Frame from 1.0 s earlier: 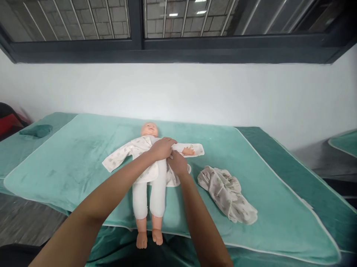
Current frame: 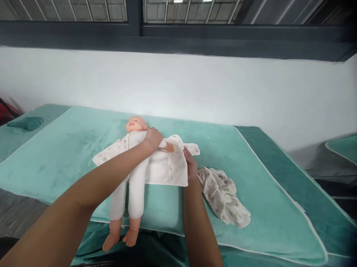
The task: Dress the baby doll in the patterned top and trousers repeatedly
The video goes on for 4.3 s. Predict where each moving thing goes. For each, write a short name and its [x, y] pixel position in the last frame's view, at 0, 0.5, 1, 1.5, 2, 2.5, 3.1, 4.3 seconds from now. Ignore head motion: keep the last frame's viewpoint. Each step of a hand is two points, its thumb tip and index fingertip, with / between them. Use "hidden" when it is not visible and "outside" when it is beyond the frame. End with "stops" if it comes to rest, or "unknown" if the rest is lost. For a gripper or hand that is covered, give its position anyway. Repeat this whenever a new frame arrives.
baby doll: [132, 167] [139, 168] [139, 170] [139, 170] [134, 170] [141, 148] [129, 152] [129, 152]
patterned baby top: [146, 156] [141, 155] [134, 159] [131, 160] [129, 158] [140, 136] [135, 141] [135, 141]
patterned baby trousers: [223, 195] [223, 195] [223, 195] [223, 195] [223, 195] [223, 195] [223, 195] [130, 202]
left hand: [158, 143]/[160, 139] [151, 135]/[154, 136] [118, 152]/[118, 145] [100, 156]/[107, 148] [124, 157]/[126, 152] [132, 137]/[134, 136] [126, 152]/[128, 151] [107, 195]/[118, 170]
right hand: [182, 151]/[176, 145] [168, 177]/[158, 162] [176, 156]/[173, 149] [176, 152]/[174, 155] [155, 155]/[157, 160] [162, 138]/[162, 139] [168, 160]/[167, 156] [84, 203]/[110, 189]

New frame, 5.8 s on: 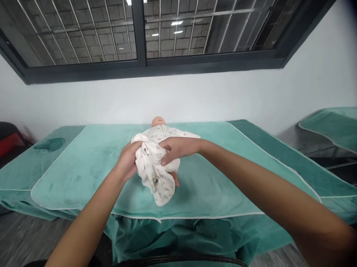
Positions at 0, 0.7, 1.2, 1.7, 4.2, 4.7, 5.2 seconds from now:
patterned baby trousers: [153, 169] [163, 173] [166, 195] [175, 195] [173, 158] [172, 157] [168, 160]
left hand: [146, 140]/[150, 137] [159, 156]/[161, 152] [166, 172]/[168, 169] [178, 177]/[177, 179] [173, 144]/[170, 138] [171, 139]/[168, 138] [167, 140]/[166, 142]
right hand: [158, 160]/[160, 158] [167, 154]/[163, 155] [180, 188]/[169, 184] [185, 182]/[180, 178] [182, 143]/[179, 139] [172, 142]/[170, 142] [166, 149]/[169, 150]

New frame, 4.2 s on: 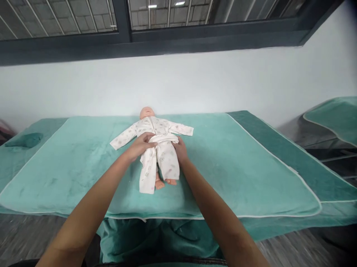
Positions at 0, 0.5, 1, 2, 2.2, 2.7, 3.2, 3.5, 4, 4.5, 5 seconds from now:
baby doll: [155, 139] [155, 139] [155, 139] [155, 139] [155, 139] [150, 148] stops
patterned baby trousers: [160, 158] [157, 159] [151, 163] [154, 165] [155, 172] [154, 186] [151, 189] [150, 190] [152, 187] [151, 186] [148, 172]
left hand: [158, 144]/[156, 136] [154, 139]/[153, 136] [151, 140]/[151, 141] [156, 156]/[156, 149] [150, 159]/[152, 157] [145, 188]/[145, 180] [138, 194]/[137, 190] [136, 190]/[137, 193] [137, 184]/[142, 180] [137, 181]/[136, 178] [133, 157]/[135, 155]
right hand: [170, 141]/[167, 136] [156, 142]/[155, 141] [149, 151]/[154, 151] [154, 153]/[153, 150] [151, 159]/[152, 159] [153, 169]/[151, 168] [154, 170]/[151, 171] [152, 171]/[148, 173] [153, 169]/[148, 170] [152, 182]/[150, 175] [152, 162]/[148, 157]

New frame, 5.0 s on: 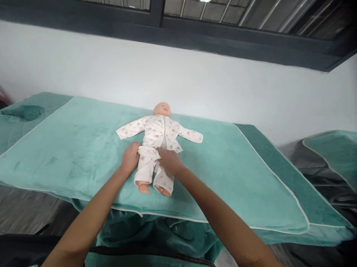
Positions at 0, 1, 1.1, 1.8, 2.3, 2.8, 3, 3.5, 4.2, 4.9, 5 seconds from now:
patterned baby trousers: [153, 168] [156, 169] [156, 169] [155, 170] [157, 167] [158, 158] [157, 160] [160, 162] [160, 161] [161, 157] [162, 155]
left hand: [140, 150]/[142, 148] [143, 134]/[142, 136] [127, 132]/[127, 134] [140, 149]/[142, 148] [146, 148]/[143, 149] [148, 131]/[145, 133] [143, 133]/[144, 136] [146, 151]/[151, 142] [150, 137]/[146, 136] [147, 126]/[144, 127] [148, 124]/[145, 125]
right hand: [159, 158]/[155, 152] [182, 139]/[182, 143] [200, 140]/[198, 144] [170, 160]/[172, 159] [175, 155]/[174, 150] [173, 132]/[172, 134] [173, 136]/[173, 141] [173, 141]/[174, 141] [175, 137]/[173, 134] [175, 132]/[173, 131] [173, 129]/[172, 132]

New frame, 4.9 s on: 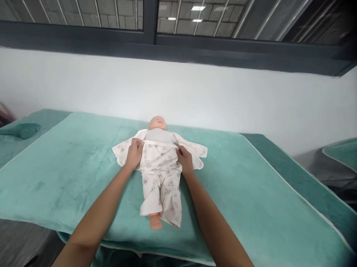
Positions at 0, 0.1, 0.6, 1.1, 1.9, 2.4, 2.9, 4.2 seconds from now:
patterned baby trousers: [161, 178] [162, 175] [163, 177] [162, 177] [163, 180] [162, 182] [161, 185] [163, 177]
left hand: [144, 143]/[142, 144] [145, 140]/[143, 142] [154, 143]/[147, 145] [146, 139]/[146, 140] [170, 142]/[164, 141] [168, 145]/[165, 147] [171, 156]/[162, 152] [148, 138]/[147, 141]
right hand: [175, 148]/[173, 147] [173, 145]/[172, 148] [171, 141]/[171, 143] [170, 137]/[171, 139] [173, 144]/[173, 143] [171, 148]/[173, 150] [176, 163]/[176, 161] [170, 138]/[171, 141]

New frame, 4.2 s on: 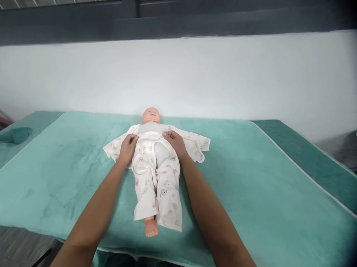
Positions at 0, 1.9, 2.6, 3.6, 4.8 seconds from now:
left hand: [138, 136]/[138, 139] [139, 142]/[143, 139] [140, 147]/[143, 141] [143, 143]/[142, 138] [147, 132]/[147, 135]
right hand: [163, 134]/[165, 137] [163, 142]/[160, 138] [164, 142]/[160, 138] [167, 143]/[164, 143] [151, 135]/[152, 135]

